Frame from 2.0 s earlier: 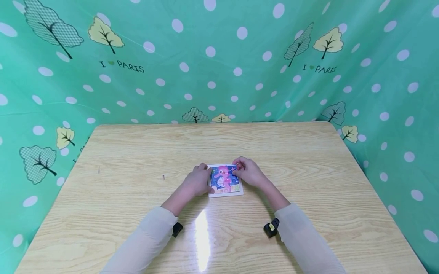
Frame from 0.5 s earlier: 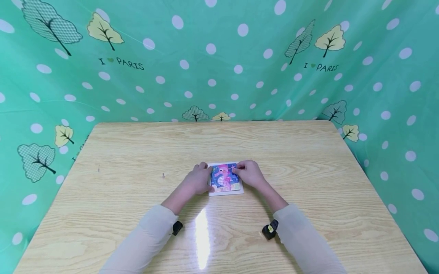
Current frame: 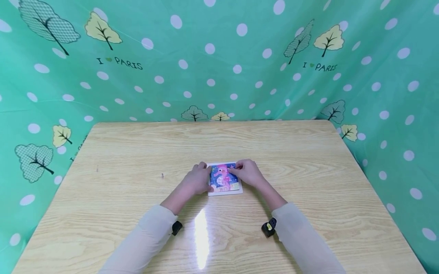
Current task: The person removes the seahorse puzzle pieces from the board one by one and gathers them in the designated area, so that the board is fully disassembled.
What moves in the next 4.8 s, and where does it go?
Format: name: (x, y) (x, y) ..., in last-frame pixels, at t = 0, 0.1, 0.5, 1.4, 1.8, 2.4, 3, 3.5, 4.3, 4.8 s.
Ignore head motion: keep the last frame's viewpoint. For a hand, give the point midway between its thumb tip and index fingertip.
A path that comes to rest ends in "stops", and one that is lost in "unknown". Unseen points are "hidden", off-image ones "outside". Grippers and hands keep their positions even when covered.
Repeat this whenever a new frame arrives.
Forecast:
blue puzzle piece with white star: (231, 166) (231, 165) (232, 165) (231, 165) (231, 165) (232, 165) (237, 161) (247, 158) (263, 156) (274, 155)
right hand: (231, 173) (230, 173) (230, 172) (231, 169) (231, 167) (233, 164) (237, 160) (247, 156) (264, 153) (276, 153)

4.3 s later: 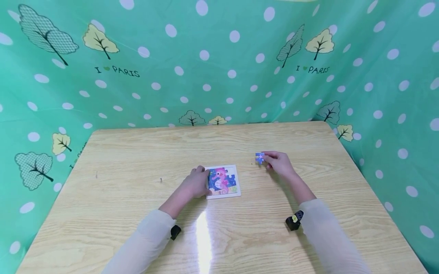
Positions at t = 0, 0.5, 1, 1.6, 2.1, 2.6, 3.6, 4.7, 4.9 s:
blue puzzle piece with white star: (260, 158) (271, 157) (281, 158) (283, 159) (282, 160) (283, 160) (282, 161) hidden hidden
right hand: (261, 155) (272, 155) (284, 155) (286, 156) (285, 157) (285, 157) (286, 158) (277, 157) (273, 157)

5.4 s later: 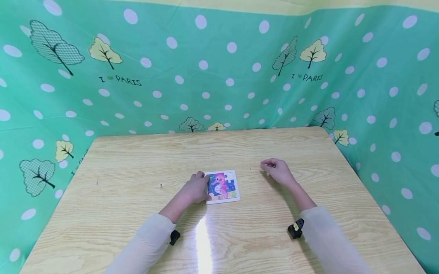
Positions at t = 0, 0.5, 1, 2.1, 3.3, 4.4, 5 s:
right hand: (259, 165) (250, 168) (243, 169) (229, 173) (222, 174) (219, 177) (218, 177)

